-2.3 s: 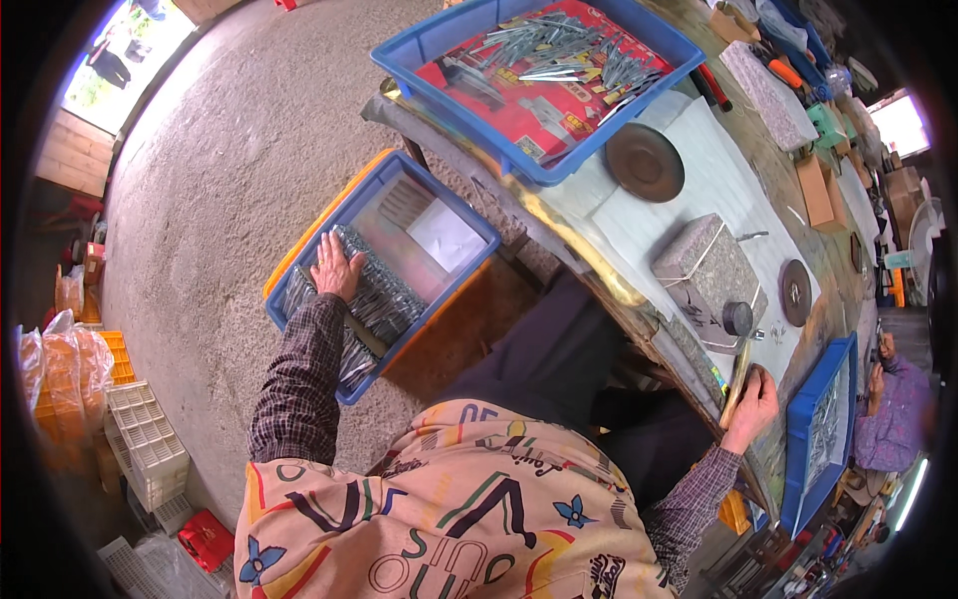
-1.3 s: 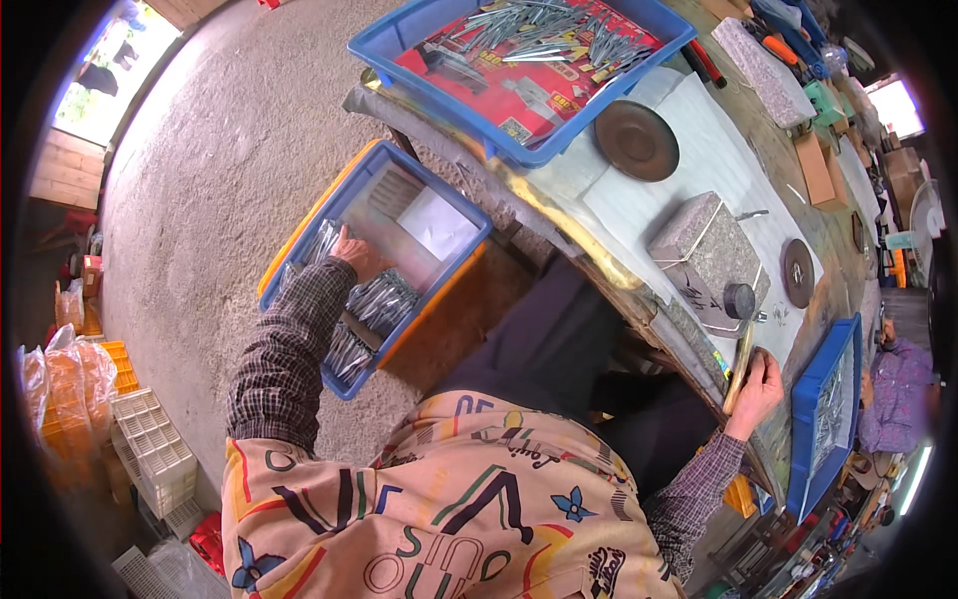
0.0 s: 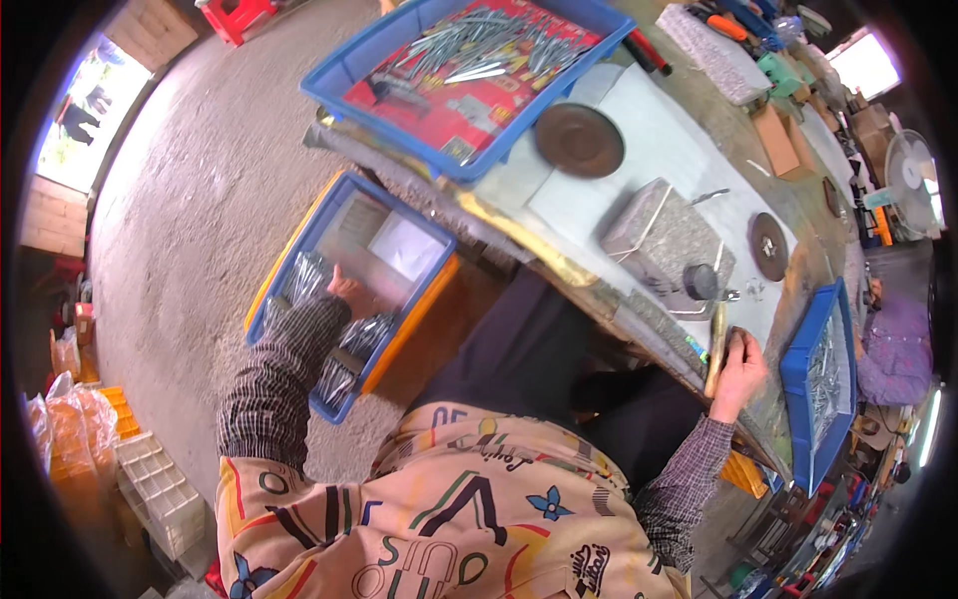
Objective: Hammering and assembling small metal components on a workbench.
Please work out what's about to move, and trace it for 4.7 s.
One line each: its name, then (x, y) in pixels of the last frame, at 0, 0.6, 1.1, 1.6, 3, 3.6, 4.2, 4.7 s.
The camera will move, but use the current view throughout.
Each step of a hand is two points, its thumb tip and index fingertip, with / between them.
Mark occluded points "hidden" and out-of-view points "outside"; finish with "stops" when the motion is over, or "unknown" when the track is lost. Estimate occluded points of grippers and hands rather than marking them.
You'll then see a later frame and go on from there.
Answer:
slim metal tweezer-like piece: hidden hidden hidden hidden hidden (604, 116) (644, 195) (645, 210)
left hand: (389, 311)/(375, 296) (385, 312)/(383, 299) (434, 267)/(435, 248) (467, 81)/(467, 79) (462, 80)/(461, 71) (602, 139)/(606, 139) (648, 214)/(654, 211) (641, 224)/(651, 220)
right hand: (737, 333)/(736, 327) (729, 334)/(728, 329) (727, 337)/(725, 332) (727, 338)/(724, 334) (720, 345)/(720, 341) (733, 332)/(735, 328) (736, 297)/(735, 293) (733, 295)/(735, 295)

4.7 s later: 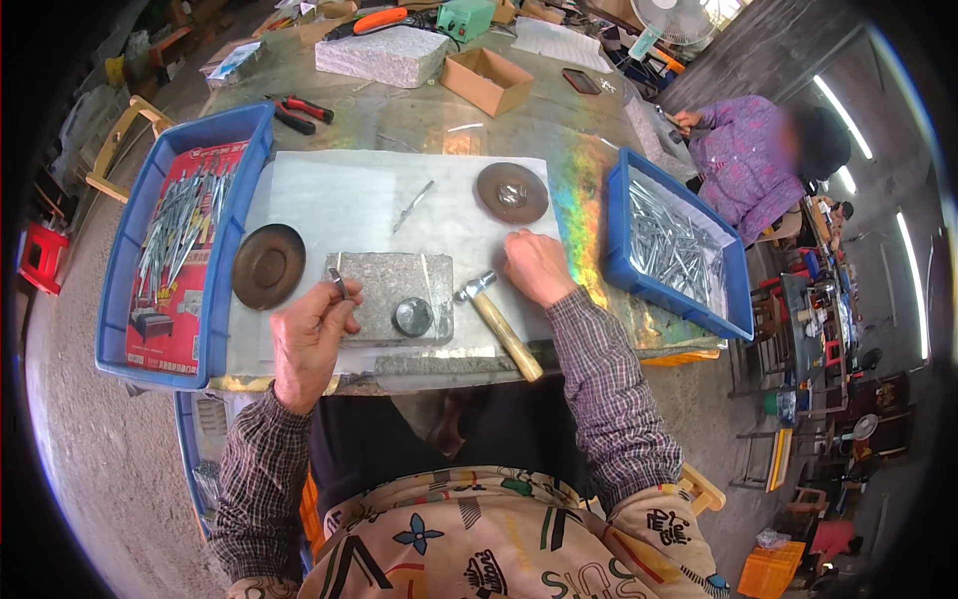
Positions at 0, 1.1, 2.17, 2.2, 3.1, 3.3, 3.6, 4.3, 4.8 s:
slim metal tweezer-like piece: (340, 288) (349, 290) (378, 323) (377, 324) (371, 335) (371, 329) (361, 303) (379, 278) (403, 289)
tiny metal rivet: hidden (538, 305) (432, 358) (431, 358) (425, 352) (425, 350) hidden hidden hidden
left hand: (344, 303)/(352, 291) (357, 307)/(355, 297) (392, 334)/(394, 326) (391, 334)/(394, 327) (394, 347)/(396, 331) (388, 340)/(394, 327) (383, 315)/(389, 303) (393, 292)/(395, 285) (404, 304)/(401, 288)
right hand: (516, 258)/(519, 256) (525, 306)/(524, 300) (437, 364)/(440, 360) (437, 364)/(440, 360) (430, 360)/(436, 356) (428, 357)/(435, 353) (446, 347)/(455, 341) (507, 342)/(511, 317) (504, 344)/(512, 322)

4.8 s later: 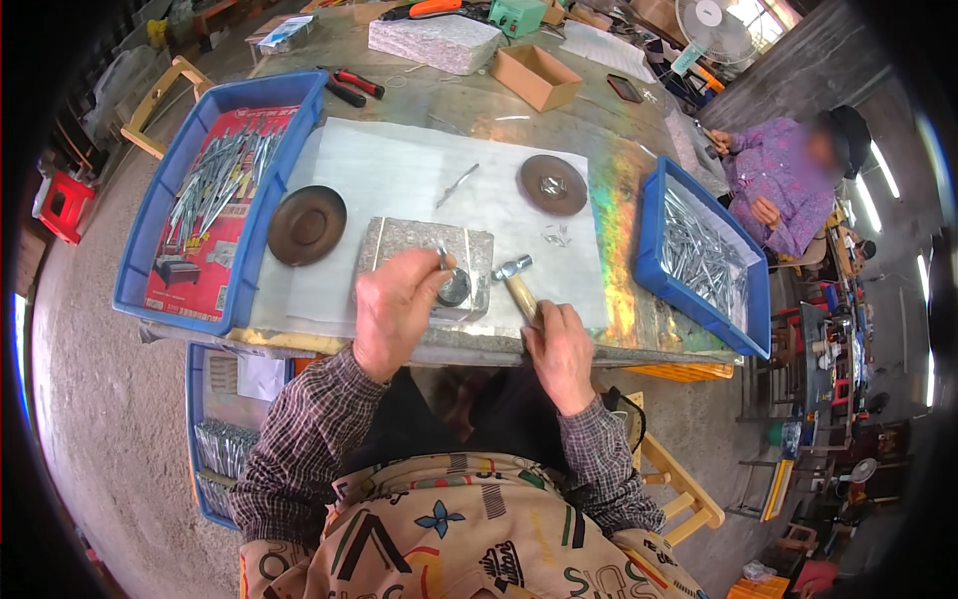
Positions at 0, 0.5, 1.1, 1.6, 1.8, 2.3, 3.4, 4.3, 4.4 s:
wooden-handled hammer: (525, 301) (582, 280) (615, 292) (604, 284) (635, 292) (572, 281) (541, 290) (529, 293) (529, 291)
slim metal tweezer-like piece: (443, 259) (457, 262) (467, 259) (468, 257) (465, 258) (467, 255) (374, 231) (324, 214) (327, 210)
left hand: (442, 274)/(441, 258) (451, 277)/(452, 262) (455, 276)/(458, 258) (455, 275)/(457, 258) (452, 275)/(455, 257) (457, 274)/(455, 260) (391, 255)/(394, 244) (313, 234)/(310, 237) (314, 228)/(315, 234)
right hand: (531, 331)/(542, 309) (580, 325)/(592, 295) (606, 337)/(619, 291) (592, 332)/(604, 289) (603, 344)/(616, 299) (590, 323)/(599, 292) (557, 321)/(565, 296) (542, 327)/(548, 300) (541, 327)/(547, 301)

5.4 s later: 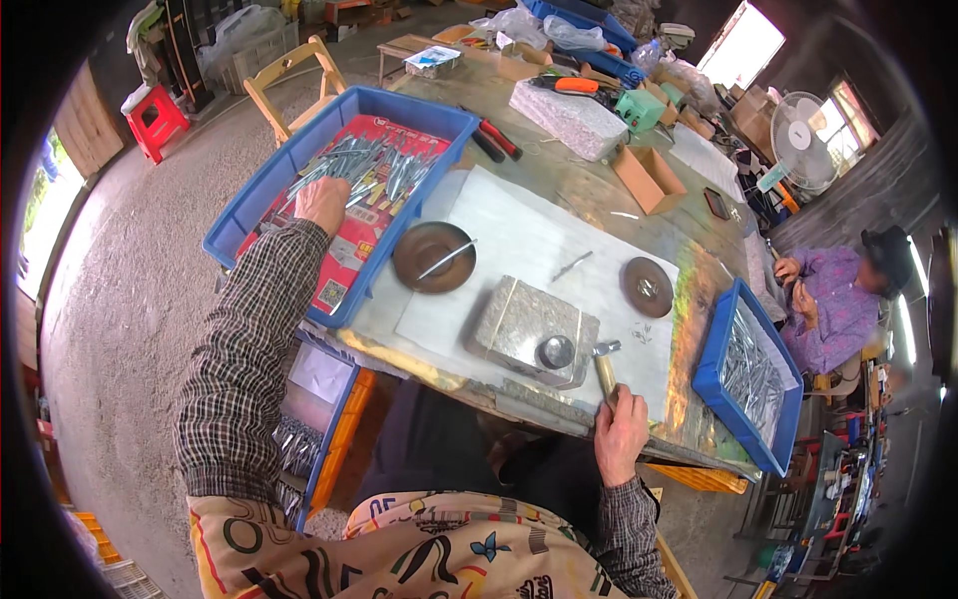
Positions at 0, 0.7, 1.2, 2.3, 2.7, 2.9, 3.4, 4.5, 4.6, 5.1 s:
slim metal tweezer-like piece: hidden hidden hidden (338, 187) (478, 266) (511, 302) (522, 315) (539, 353) (539, 353) (544, 379)
tiny metal rivet: hidden hidden hidden hidden hidden hidden (614, 385) (566, 398) (565, 398) hidden
left hand: (334, 197)/(335, 200) (338, 210)/(336, 205) (336, 216)/(330, 214) (346, 186)/(347, 181) (482, 296)/(488, 284) (512, 324)/(515, 313) (521, 333)/(523, 320) (547, 368)/(553, 361) (547, 368)/(552, 360) (535, 367)/(541, 356)
right hand: (606, 407)/(619, 386) (607, 409)/(619, 389) (621, 383)/(628, 374) (637, 342)/(639, 341) (637, 362)/(641, 356) (637, 375)/(641, 370) (618, 390)/(621, 384) (569, 407)/(574, 400) (569, 405)/(574, 400) (561, 405)/(567, 402)

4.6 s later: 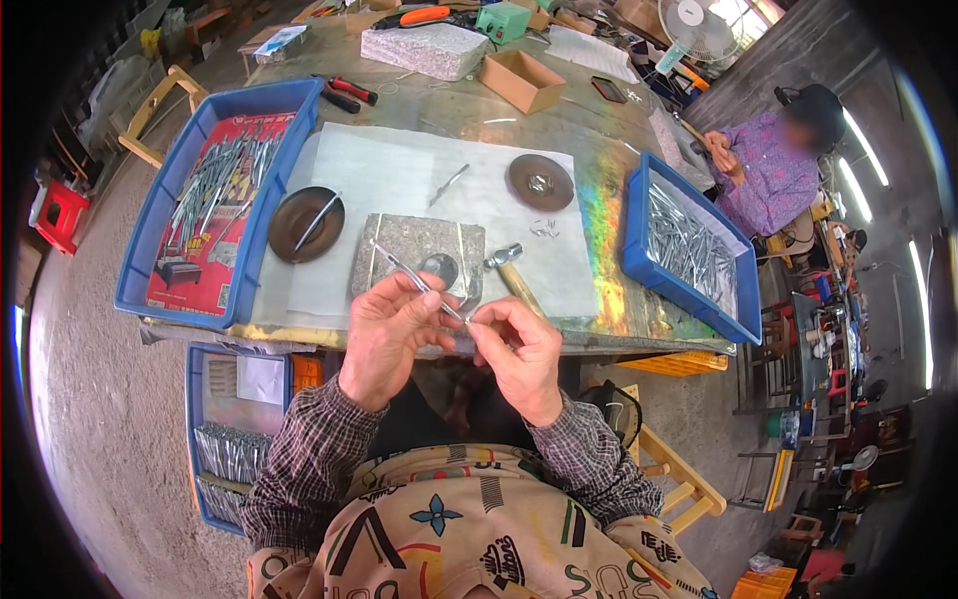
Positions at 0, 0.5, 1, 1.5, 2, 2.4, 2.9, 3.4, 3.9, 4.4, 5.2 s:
slim metal tweezer-like piece: (419, 282) (436, 307) (446, 271) (523, 278) (561, 289) (562, 291) (564, 294) (556, 300) (549, 309) stops
left hand: (431, 294)/(436, 283) (420, 297)/(425, 284) (436, 279)/(439, 258) (494, 278)/(496, 258) (539, 296)/(542, 282) (542, 299)/(545, 285) (546, 303)/(549, 289) (539, 310)/(543, 295) (551, 324)/(552, 313) (555, 329)/(553, 317) (559, 330)/(558, 319)
right hand: (472, 326)/(475, 320) (464, 329)/(470, 324) (497, 321)/(510, 322) (550, 333)/(566, 335) (571, 344)/(583, 348) (570, 347)/(582, 348) (568, 349)/(582, 351) (561, 356)/(576, 358) (609, 397)/(618, 395) (587, 443)/(621, 428) (606, 442)/(629, 429)

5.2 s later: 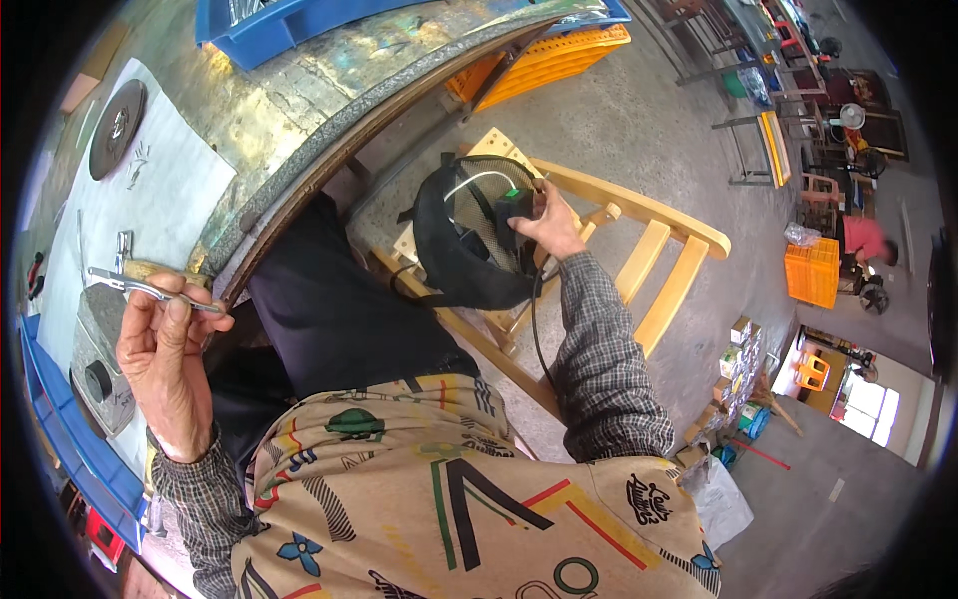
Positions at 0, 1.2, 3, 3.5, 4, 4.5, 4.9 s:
right hand: (509, 224)/(535, 183) (513, 239)/(526, 178) (511, 266)/(520, 186) (511, 266)/(521, 186) unknown

